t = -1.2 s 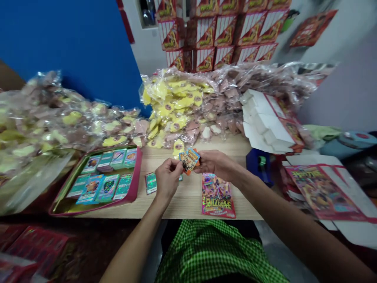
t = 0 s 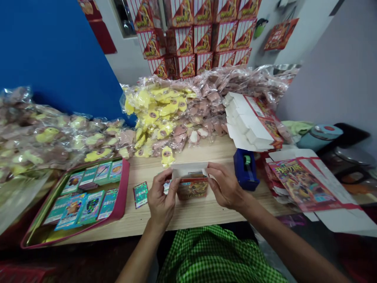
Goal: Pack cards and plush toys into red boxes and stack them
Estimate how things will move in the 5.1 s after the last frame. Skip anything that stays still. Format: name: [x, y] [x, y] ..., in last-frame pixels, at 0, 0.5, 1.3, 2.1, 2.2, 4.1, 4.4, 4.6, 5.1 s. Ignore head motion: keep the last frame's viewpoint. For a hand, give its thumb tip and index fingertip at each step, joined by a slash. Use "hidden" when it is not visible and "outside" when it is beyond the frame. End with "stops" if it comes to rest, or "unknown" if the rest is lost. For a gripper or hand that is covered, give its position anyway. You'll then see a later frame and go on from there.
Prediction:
red printed toy box: [191, 184] [192, 186] [191, 190] [204, 183] [204, 183] [108, 175] outside outside hidden
left hand: [175, 180]/[171, 171] [181, 191]/[183, 183] [183, 198]/[191, 192] [203, 188]/[211, 183] [203, 188]/[210, 183] outside unknown
right hand: [212, 179]/[203, 172] [213, 182]/[204, 181] [212, 193]/[206, 194] [252, 175]/[251, 177] [251, 179]/[254, 184] unknown

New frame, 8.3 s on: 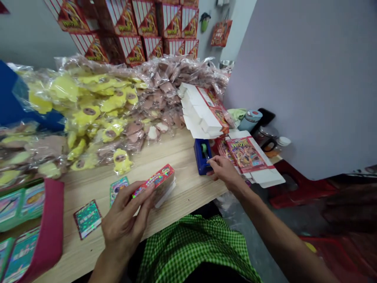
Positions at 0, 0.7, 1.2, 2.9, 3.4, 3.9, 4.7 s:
red printed toy box: [157, 187] [161, 183] [157, 184] [168, 207] [148, 206] [154, 218] [167, 205]
yellow plush toy in clear bag: [121, 161] [121, 161] [121, 161] [121, 161] [130, 166] [143, 173] [192, 179]
left hand: [148, 196]/[155, 185] [153, 195]/[158, 188] [152, 195]/[157, 184] [177, 233]/[166, 198] [176, 214]/[173, 191] [137, 182]/[130, 173] [174, 227]/[167, 186]
right hand: [208, 161]/[208, 164] [203, 181]/[200, 183] [157, 187]/[157, 163] [140, 162]/[131, 160] unknown

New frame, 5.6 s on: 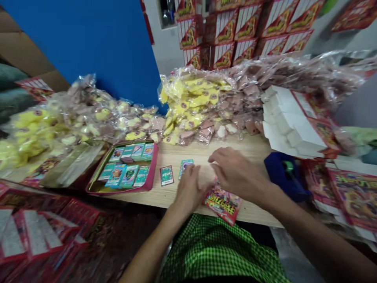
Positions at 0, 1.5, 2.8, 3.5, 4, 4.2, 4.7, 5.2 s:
red printed toy box: [220, 198] [224, 196] [217, 169] [218, 169] [217, 171] [218, 172] [213, 173] [214, 175]
dark-bordered teal trading card: [167, 175] [197, 160] hidden hidden hidden hidden hidden hidden
teal picture trading card: [187, 167] [204, 154] hidden hidden hidden hidden hidden hidden
left hand: [208, 184]/[200, 166] [192, 153]/[188, 158] [205, 168]/[203, 158] [211, 167]/[210, 160] [215, 177]/[220, 168] [212, 173]/[219, 170] [214, 171]/[215, 167] [214, 175]/[220, 172]
right hand: [213, 165]/[210, 165] [208, 151]/[205, 155] [242, 166]/[233, 166] [240, 169]/[234, 167] [243, 174]/[234, 172] [248, 176]/[237, 172] [299, 190]/[295, 181] [290, 188]/[295, 195]

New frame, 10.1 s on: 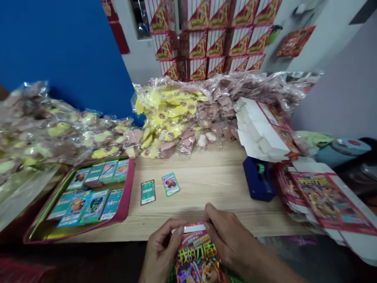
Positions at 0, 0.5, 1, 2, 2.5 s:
red printed toy box: [196, 258] [204, 257] [202, 189] [217, 186] [213, 188]
right hand: [205, 220]/[208, 230] [214, 241]/[213, 245] [273, 187]/[269, 188] [259, 204]/[251, 205] [215, 190]/[212, 166]

